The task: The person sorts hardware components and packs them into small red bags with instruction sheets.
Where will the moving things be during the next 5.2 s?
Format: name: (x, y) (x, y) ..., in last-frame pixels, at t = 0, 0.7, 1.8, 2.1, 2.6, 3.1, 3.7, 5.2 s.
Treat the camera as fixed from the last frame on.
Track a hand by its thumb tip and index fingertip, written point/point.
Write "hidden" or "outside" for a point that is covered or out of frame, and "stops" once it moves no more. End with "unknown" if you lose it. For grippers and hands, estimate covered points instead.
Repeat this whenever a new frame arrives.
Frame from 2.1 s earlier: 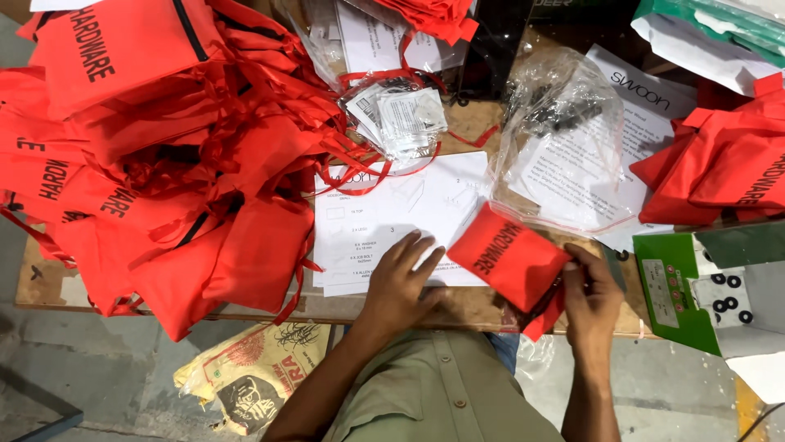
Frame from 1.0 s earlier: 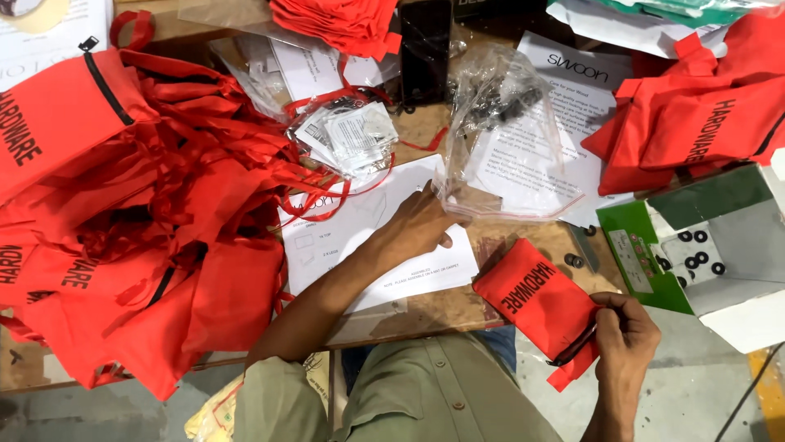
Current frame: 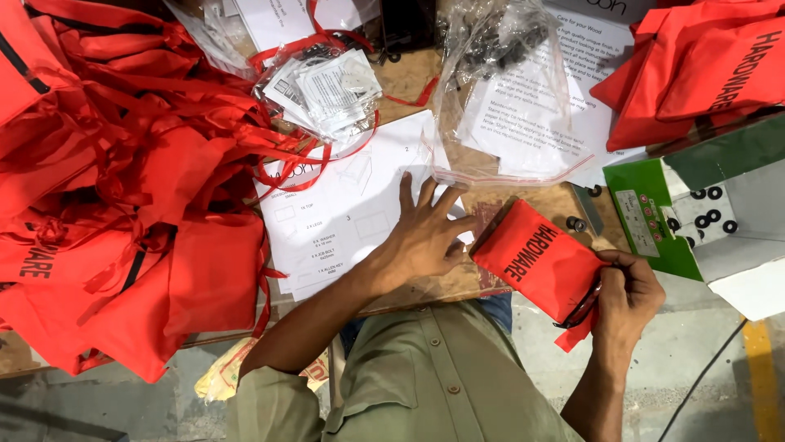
small red HARDWARE pouch: (540, 262) (536, 262) (534, 260) (535, 261) (538, 268) (395, 271) (431, 305) (423, 309)
assembly diagram sheet: (356, 206) (356, 203) (357, 203) (358, 201) (356, 227) (302, 219) (350, 222) (351, 226)
left hand: (458, 250)/(471, 226) (450, 251)/(472, 230) (445, 250)/(466, 229) (444, 248)/(448, 227) (398, 216)/(399, 201) (239, 277)/(227, 278) (418, 266)/(415, 251) (433, 294)/(407, 246)
right hand: (612, 270)/(603, 257) (604, 268)/(594, 254) (599, 266)/(589, 253) (598, 267)/(588, 253) (563, 255)/(571, 228) (416, 243)/(409, 228) (432, 261)/(416, 230) (443, 257)/(440, 269)

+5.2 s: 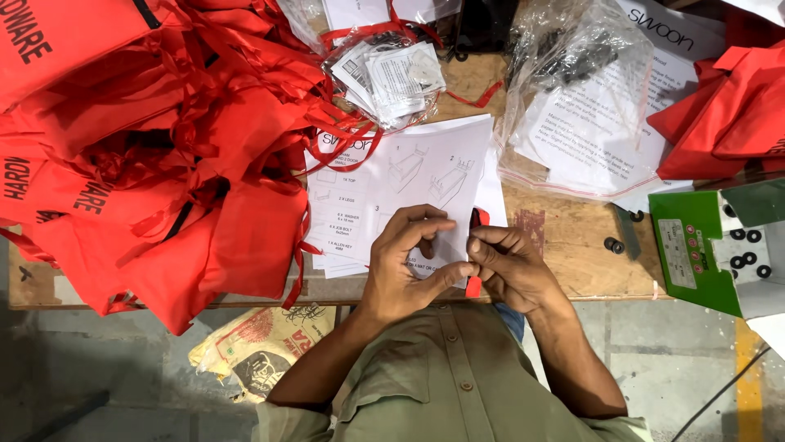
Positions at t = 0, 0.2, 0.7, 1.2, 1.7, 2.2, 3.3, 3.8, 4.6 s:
assembly diagram sheet: (399, 194) (398, 193) (394, 196) (382, 190) (393, 196) (390, 193) (390, 193) (389, 193) (396, 199)
Swoon care instruction sheet: (607, 108) (607, 108) (607, 108) (607, 108) (607, 108) (607, 108) (607, 108) (607, 108) (621, 88)
left hand: (469, 272)/(450, 223) (471, 273)/(450, 222) (449, 260)/(448, 218) (384, 234)/(394, 221) (413, 229)/(424, 205) (414, 223)/(422, 204) (413, 221)/(421, 202) (412, 222)/(419, 202) (429, 223)/(434, 204)
right hand: (477, 243)/(472, 255) (475, 243)/(469, 252) (473, 237)/(476, 245) (520, 217)/(525, 206) (628, 197)/(623, 178) (624, 191)/(629, 173) (622, 180)/(631, 155) (613, 186)/(625, 155) (632, 175)/(643, 150)

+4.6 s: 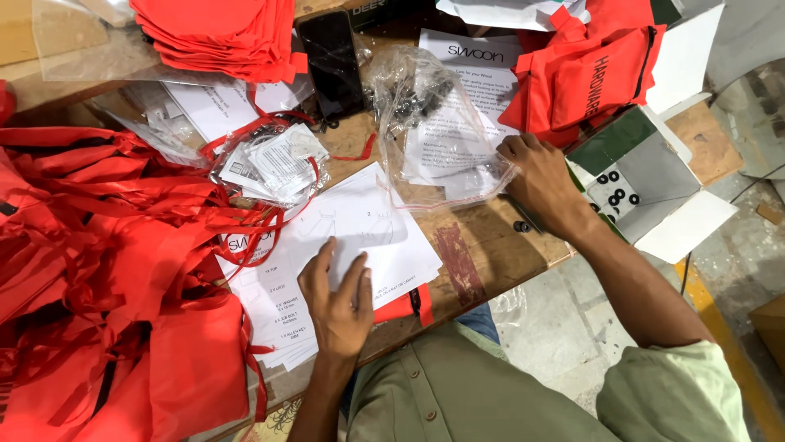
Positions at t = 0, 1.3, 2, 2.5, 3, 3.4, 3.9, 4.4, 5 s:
Swoon care instruction sheet: (464, 115) (475, 136) (472, 139) (482, 137) (495, 145) (522, 174) (538, 250) (532, 258) (531, 263)
clear zip bag of black hardware: (435, 128) (422, 140) (420, 143) (429, 138) (398, 112) (405, 106) (468, 122) stops
left hand: (362, 270)/(360, 251) (472, 201)/(465, 191) (463, 211)/(450, 196) (464, 217)/(461, 210) (445, 145)/(440, 140) (457, 140)/(444, 136) (444, 265)/(443, 222) (419, 298)/(406, 258) (351, 263)/(326, 239)
right hand: (505, 174)/(503, 154) (495, 201)/(492, 203) (493, 203)/(484, 184) (489, 206)/(481, 190) (489, 216)/(483, 202) (523, 262)/(522, 250) (602, 275)/(611, 285) (609, 289)/(596, 272) (576, 300)/(581, 280)

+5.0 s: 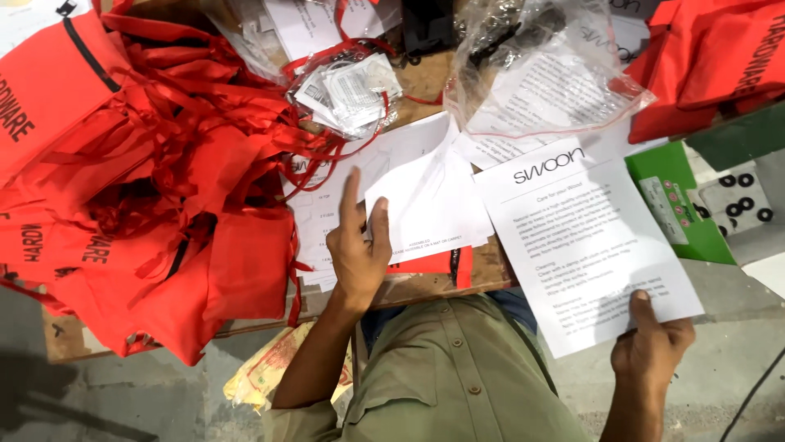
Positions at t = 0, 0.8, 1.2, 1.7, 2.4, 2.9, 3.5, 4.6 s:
assembly diagram sheet: (374, 199) (367, 201) (363, 199) (431, 229) (504, 294) (496, 181) (503, 155) (453, 181)
Swoon care instruction sheet: (584, 243) (601, 244) (590, 253) (549, 281) (534, 292) (525, 187) (530, 167) (463, 177)
left hand: (385, 205)/(364, 176) (421, 240)/(424, 228) (383, 221)/(371, 228) (494, 301)/(490, 299) (384, 255)/(317, 212) (387, 191)/(379, 175) (385, 164)/(380, 155) (415, 233)/(442, 223)
right hand: (638, 294)/(653, 274) (656, 295)/(667, 278) (655, 291)/(662, 275) (591, 245)/(569, 245) (592, 293)/(592, 271) (586, 186)/(615, 154) (608, 163)/(620, 143) (436, 254)/(423, 220)

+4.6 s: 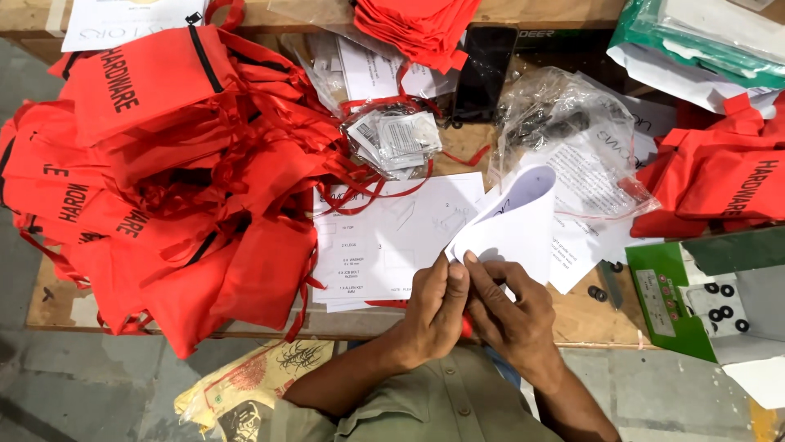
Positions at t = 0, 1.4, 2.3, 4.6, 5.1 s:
assembly diagram sheet: (509, 227) (471, 320) (463, 281) (447, 243) (538, 142)
Swoon care instruction sheet: (509, 227) (471, 320) (463, 281) (447, 243) (538, 142)
left hand: (460, 266)/(478, 265) (426, 258)/(437, 260) (419, 257)/(408, 245) (404, 274)/(399, 255) unknown
right hand: (468, 291)/(470, 256) (528, 312)/(561, 275) (498, 289)/(498, 279) (502, 249)/(511, 215) (599, 156)/(592, 94)

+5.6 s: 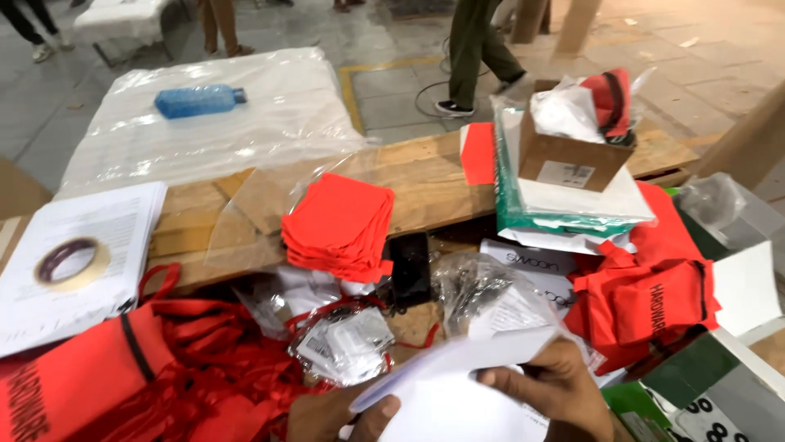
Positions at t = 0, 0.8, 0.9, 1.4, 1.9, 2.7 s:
assembly diagram sheet: (454, 393) (408, 329) (412, 335) (434, 391) (432, 386) hidden
Swoon care instruction sheet: (454, 393) (408, 329) (412, 335) (434, 391) (432, 386) hidden
right hand: (494, 387)/(483, 367) (435, 411)/(402, 387) (434, 402)/(403, 385) (464, 373)/(459, 342) (444, 371)/(432, 331) (450, 352)/(450, 338)

